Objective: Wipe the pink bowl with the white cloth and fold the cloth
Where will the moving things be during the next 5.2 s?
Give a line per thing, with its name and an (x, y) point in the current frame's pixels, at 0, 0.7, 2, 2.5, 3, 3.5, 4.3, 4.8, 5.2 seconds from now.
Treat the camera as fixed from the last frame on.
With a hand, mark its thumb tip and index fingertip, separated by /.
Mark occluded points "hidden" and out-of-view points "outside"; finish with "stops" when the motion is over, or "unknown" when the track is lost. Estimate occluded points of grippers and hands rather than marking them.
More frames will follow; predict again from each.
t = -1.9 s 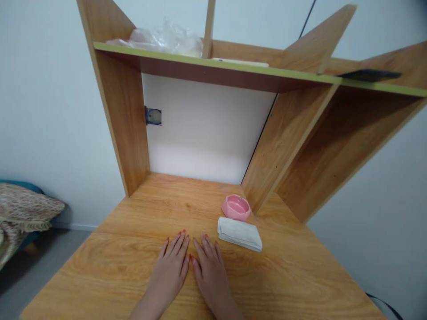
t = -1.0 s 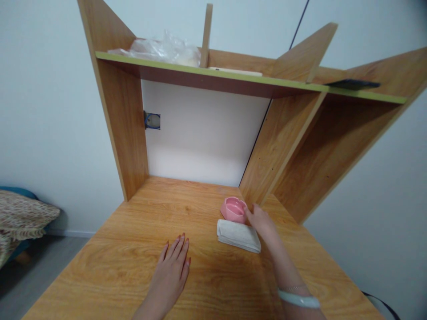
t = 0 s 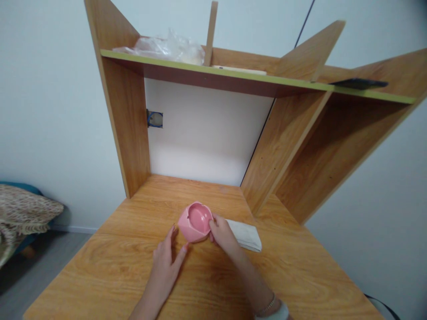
pink bowl: (196, 222) (182, 235) (180, 237) (183, 235) (183, 235) (183, 235) (180, 238) (188, 240) (190, 239)
white cloth: (243, 236) (243, 236) (211, 231) (228, 216) (236, 181) (200, 205) (210, 227) (212, 228) (215, 232)
right hand: (210, 220)/(203, 222) (196, 234)/(189, 235) (201, 230)/(198, 232) (237, 194)/(235, 197) (243, 163)/(243, 164) (209, 197)/(207, 199) (190, 228)/(194, 211) (197, 222)/(195, 210) (200, 228)/(201, 227)

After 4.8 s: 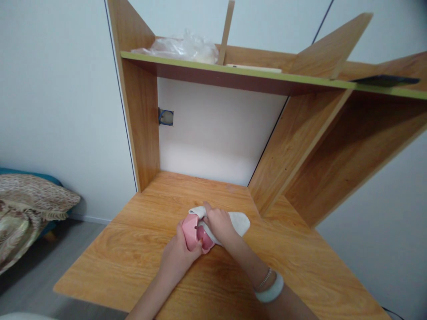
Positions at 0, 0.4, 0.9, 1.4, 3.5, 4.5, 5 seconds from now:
pink bowl: (196, 234) (199, 233) (200, 237) (200, 225) (199, 231) (208, 239) (204, 231)
left hand: (198, 241)/(186, 222) (200, 239)/(190, 220) (199, 241)/(190, 221) (202, 240)/(187, 218) (198, 240)/(191, 217) (202, 241)/(206, 218) (207, 244)/(200, 221)
right hand: (205, 217)/(204, 206) (208, 224)/(209, 223) (206, 219)/(206, 215) (213, 218)/(210, 224) (211, 222)/(212, 216) (217, 223)/(214, 217) (217, 221)/(217, 215)

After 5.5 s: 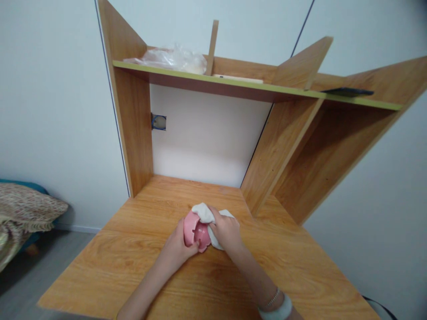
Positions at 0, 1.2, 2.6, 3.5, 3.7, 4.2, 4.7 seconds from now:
left hand: (197, 244)/(193, 220) (205, 253)/(192, 228) (193, 239)/(189, 219) (194, 241)/(187, 221) (194, 242)/(189, 222) (194, 242)/(192, 225) (199, 243)/(186, 218)
right hand: (211, 222)/(209, 208) (217, 225)/(213, 221) (208, 222)/(208, 220) (206, 220)/(203, 212) (207, 220)/(204, 214) (205, 217)/(204, 215) (210, 221)/(212, 219)

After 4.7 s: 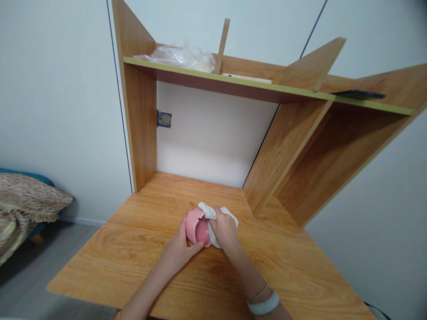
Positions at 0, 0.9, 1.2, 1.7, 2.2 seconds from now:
pink bowl: (197, 228) (187, 223) (182, 222) (177, 219) (171, 216)
white cloth: (216, 223) (213, 222) (224, 213) (222, 197) (221, 225)
right hand: (212, 218)/(213, 217) (210, 215)/(206, 208) (219, 204)/(220, 200) (234, 180)/(228, 184) (242, 208)/(241, 219)

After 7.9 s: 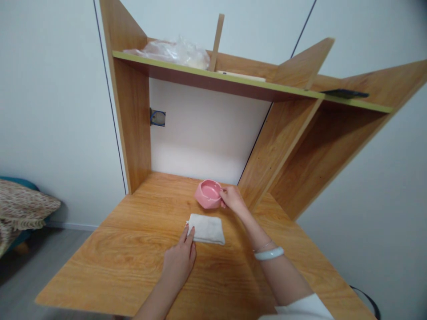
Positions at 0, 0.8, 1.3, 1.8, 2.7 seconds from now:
pink bowl: (209, 195) (240, 212) stops
white cloth: (206, 229) (206, 229) (207, 230) (240, 236) (240, 234)
left hand: (191, 246)/(193, 229) (190, 248)/(194, 229) (189, 246)/(194, 230) (220, 259)/(226, 240) (224, 255)/(228, 235)
right hand: (221, 195)/(217, 201) (251, 211)/(251, 219) (220, 226)/(228, 235) unknown

